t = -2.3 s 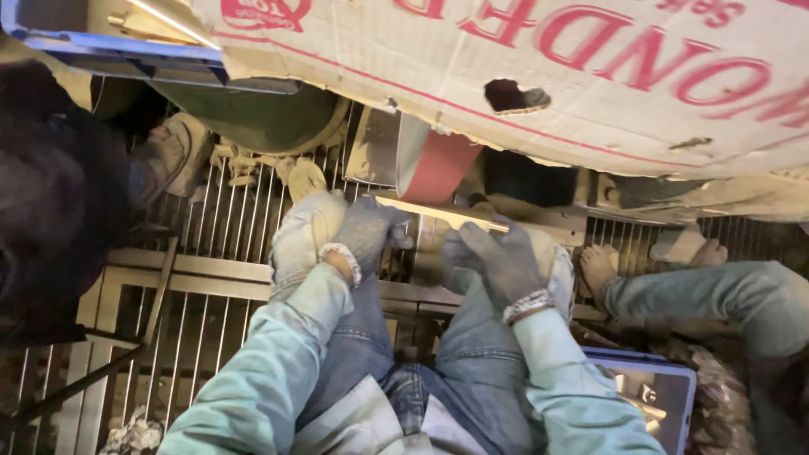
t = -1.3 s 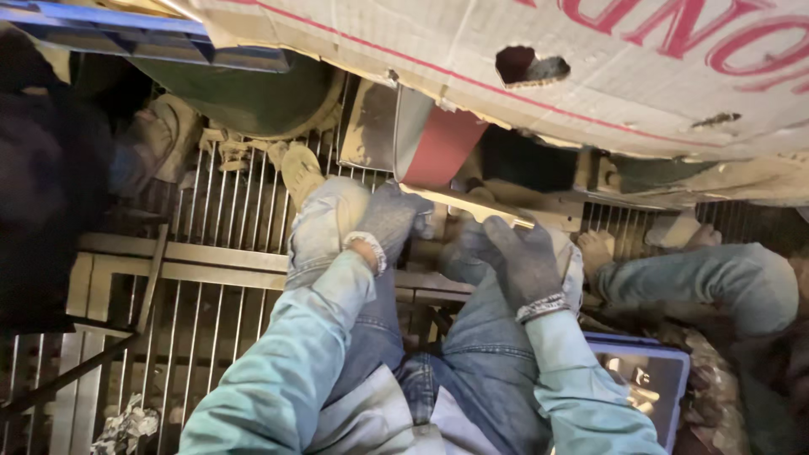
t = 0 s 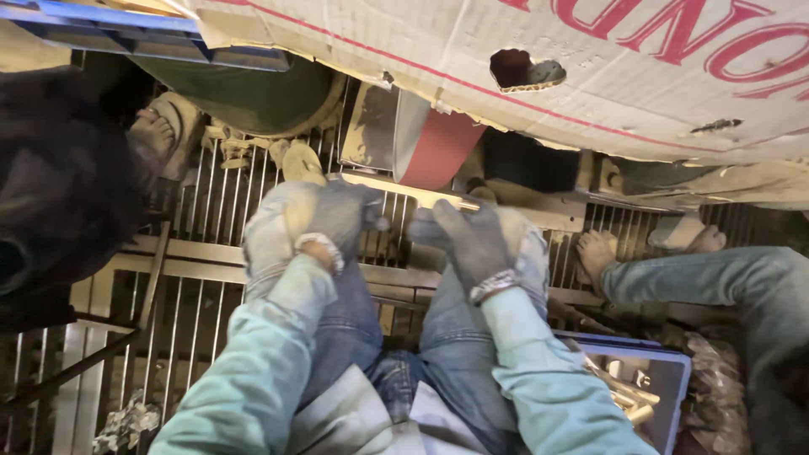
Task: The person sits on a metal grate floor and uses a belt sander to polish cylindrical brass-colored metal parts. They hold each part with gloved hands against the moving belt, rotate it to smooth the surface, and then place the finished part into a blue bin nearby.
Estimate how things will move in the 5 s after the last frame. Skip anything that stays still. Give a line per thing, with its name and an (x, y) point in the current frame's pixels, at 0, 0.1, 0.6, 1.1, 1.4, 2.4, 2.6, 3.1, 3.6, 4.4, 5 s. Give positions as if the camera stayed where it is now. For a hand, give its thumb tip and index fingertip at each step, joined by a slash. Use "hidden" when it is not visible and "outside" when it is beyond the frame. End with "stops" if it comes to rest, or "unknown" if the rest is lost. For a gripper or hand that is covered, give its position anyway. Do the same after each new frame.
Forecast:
brass cylindrical handle: (410, 192) (382, 187) (435, 196) (425, 196) (360, 191) (368, 189) (367, 188) (468, 203) (352, 190) (470, 210) (506, 302)
left hand: (376, 202)/(383, 206) (344, 192)/(344, 208) (394, 204)/(402, 204) (386, 208)/(391, 209) (329, 195)/(324, 207) (338, 219)/(338, 220) (335, 218)/(341, 214) (423, 217)/(424, 221) (327, 201)/(326, 219) (429, 203)/(432, 209) (461, 312)/(470, 268)
right hand: (441, 204)/(432, 199) (413, 198)/(405, 198) (468, 214)/(459, 204) (454, 212)/(445, 209) (394, 202)/(393, 199) (398, 197)/(391, 204) (397, 198)/(390, 206) (491, 218)/(482, 218) (383, 199)/(380, 206) (504, 223)/(488, 225) (531, 337)/(541, 288)

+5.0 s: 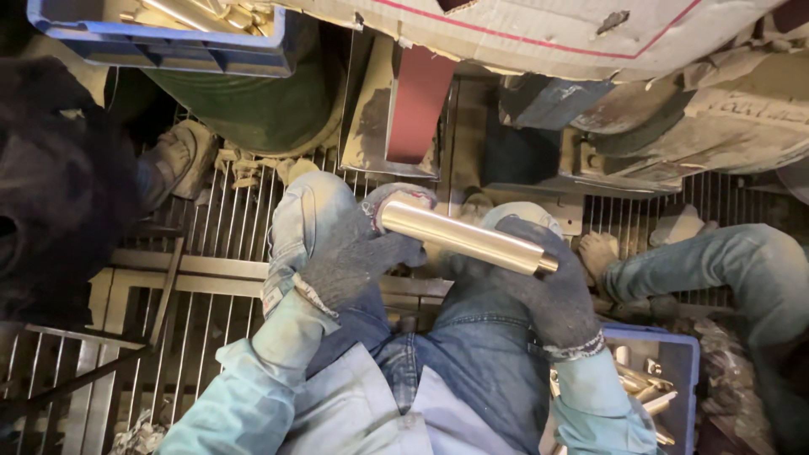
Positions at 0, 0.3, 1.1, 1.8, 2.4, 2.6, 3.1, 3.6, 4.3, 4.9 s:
brass cylindrical handle: (465, 238) (451, 225) (427, 169) (350, 160) (436, 181) (430, 211) (267, 160) hidden hidden hidden
left hand: (419, 242)/(427, 204) (406, 237)/(413, 193) (389, 172)/(392, 174) (321, 171)/(323, 177) (397, 178)/(401, 191) (379, 207)/(391, 213) (181, 109)/(218, 132) (204, 60)/(211, 51) (376, 206)/(380, 209) (373, 216)/(378, 215)
right hand: (495, 273)/(502, 229) (481, 266)/(493, 218) (451, 175)/(444, 183) (371, 164)/(372, 176) (464, 196)/(454, 200) (462, 249)/(465, 214) (377, 264)/(382, 233) (378, 252)/(384, 225) (622, 312)/(638, 298) (567, 407)/(582, 423)

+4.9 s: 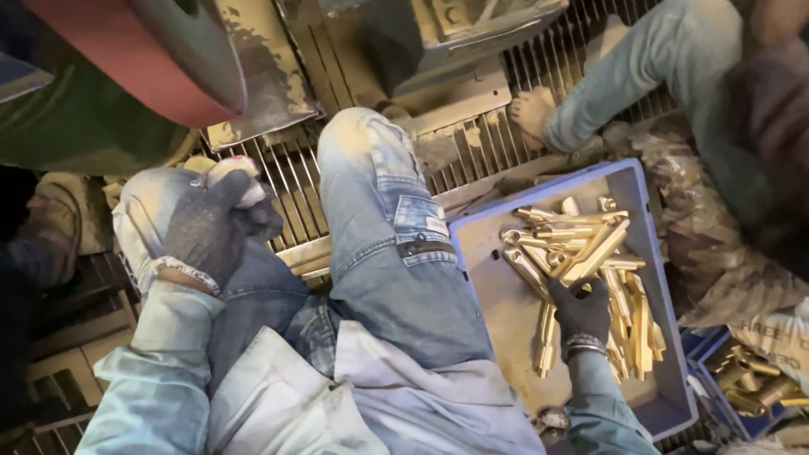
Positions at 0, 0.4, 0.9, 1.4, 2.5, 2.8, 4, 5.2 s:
brass cylindrical handle: hidden hidden (585, 289) (371, 178) (294, 120) (242, 132) (341, 147) (180, 133)
left hand: (241, 176)/(251, 173) (246, 180)/(258, 177) (236, 177)/(248, 175) (255, 165)/(299, 188) (264, 138)/(260, 133) (218, 150)/(223, 160) (281, 174)/(281, 136) (156, 153)/(158, 164)
right hand: (552, 281)/(573, 289) (552, 289)/(574, 284) (566, 298)/(585, 275) (416, 225)/(418, 185) (309, 119)/(316, 112) (260, 135)/(269, 130) (392, 170)/(388, 118) (208, 129)/(219, 136)

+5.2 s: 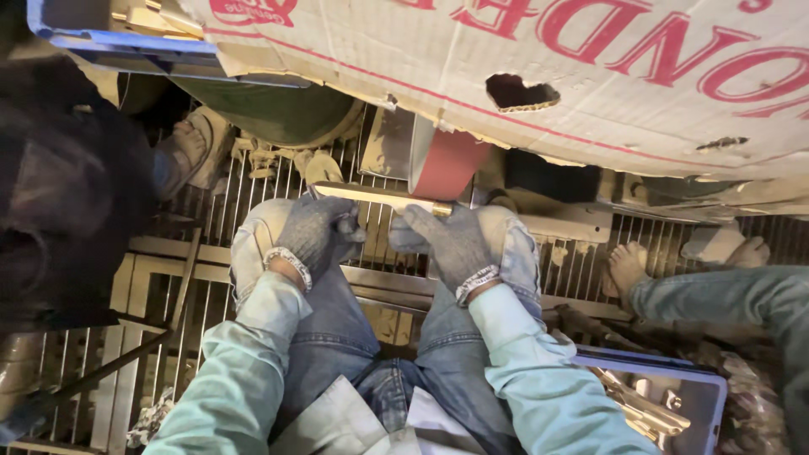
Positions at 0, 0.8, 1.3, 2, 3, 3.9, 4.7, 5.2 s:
brass cylindrical handle: (382, 197) (460, 213) (396, 198) (457, 212) (499, 222) (479, 214) (385, 202) (497, 223)
left hand: (354, 205)/(350, 214) (421, 212)/(420, 211) (363, 202)/(358, 212) (419, 221)/(424, 223) (453, 217)/(448, 213) (438, 223)/(441, 230) (353, 209)/(352, 219) (445, 234)/(449, 236)
right hand: (410, 209)/(405, 209) (487, 226)/(479, 222) (426, 214)/(421, 211) (485, 226)/(477, 220) (524, 239)/(515, 234) (510, 229)/(500, 228) (415, 213)/(413, 220) (524, 237)/(513, 240)

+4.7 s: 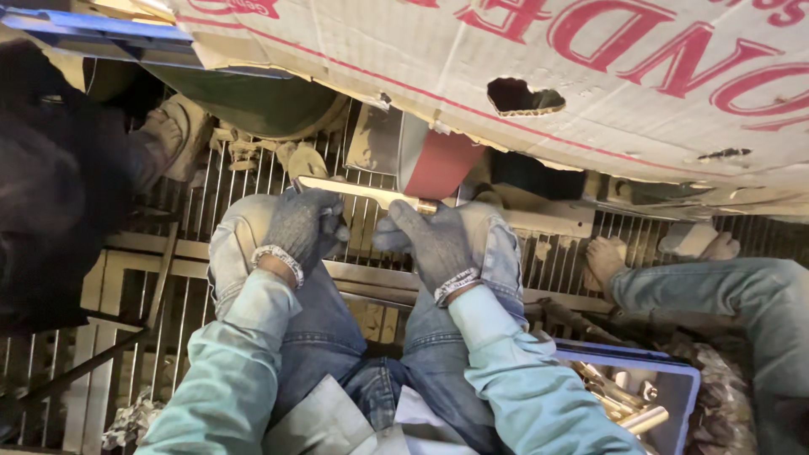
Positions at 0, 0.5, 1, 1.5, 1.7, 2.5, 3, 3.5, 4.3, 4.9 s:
brass cylindrical handle: (367, 193) (481, 217) (403, 205) (397, 200) (431, 203) (511, 321) (494, 312) (409, 263) outside outside
left hand: (333, 200)/(332, 211) (428, 226)/(432, 228) (361, 226)/(369, 218) (364, 213)/(371, 212) (387, 214)/(393, 215) (457, 327)/(470, 285) (445, 320)/(453, 274) (370, 244)/(379, 228) outside (330, 177)/(348, 176)
right hand: (397, 206)/(395, 212) (506, 230)/(495, 233) (433, 216)/(423, 224) (428, 211)/(421, 217) (461, 216)/(452, 224) (531, 340)/(541, 296) (516, 329)/(530, 284) (444, 298)/(455, 258) (421, 269)/(426, 238) (424, 278)/(426, 246)

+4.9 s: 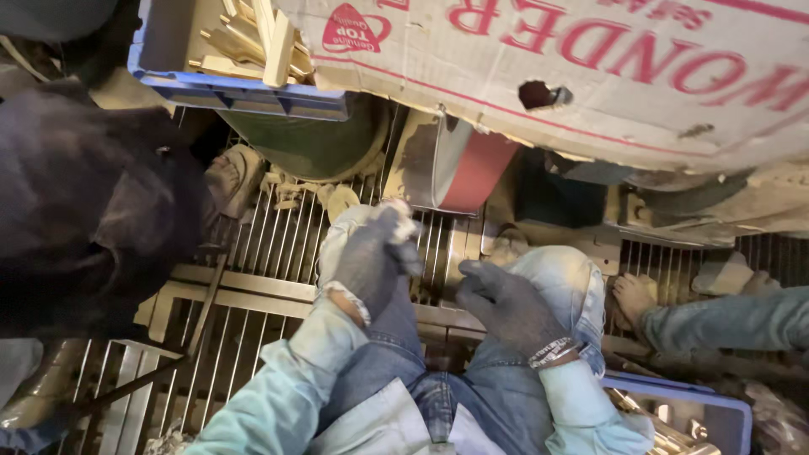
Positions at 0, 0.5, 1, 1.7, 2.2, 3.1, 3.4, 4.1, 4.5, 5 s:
brass cylindrical handle: hidden hidden hidden hidden outside (595, 394) (519, 367) (519, 285) (511, 263) (498, 250)
left hand: (382, 210)/(396, 210) (209, 43)/(225, 42) (280, 78)/(275, 96) (459, 277)/(464, 290) (462, 284)/(465, 293) (512, 319)/(526, 333) (462, 303)/(465, 324) (484, 298)/(486, 277) (475, 263)/(473, 265) (463, 249)/(462, 249)
right hand: (464, 299)/(464, 271) (470, 303)/(470, 275) (474, 300)/(474, 268) outside outside (617, 440)/(590, 414) (605, 400)/(541, 367) (540, 311)/(539, 281) (536, 286)/(531, 267) (518, 264)/(514, 256)

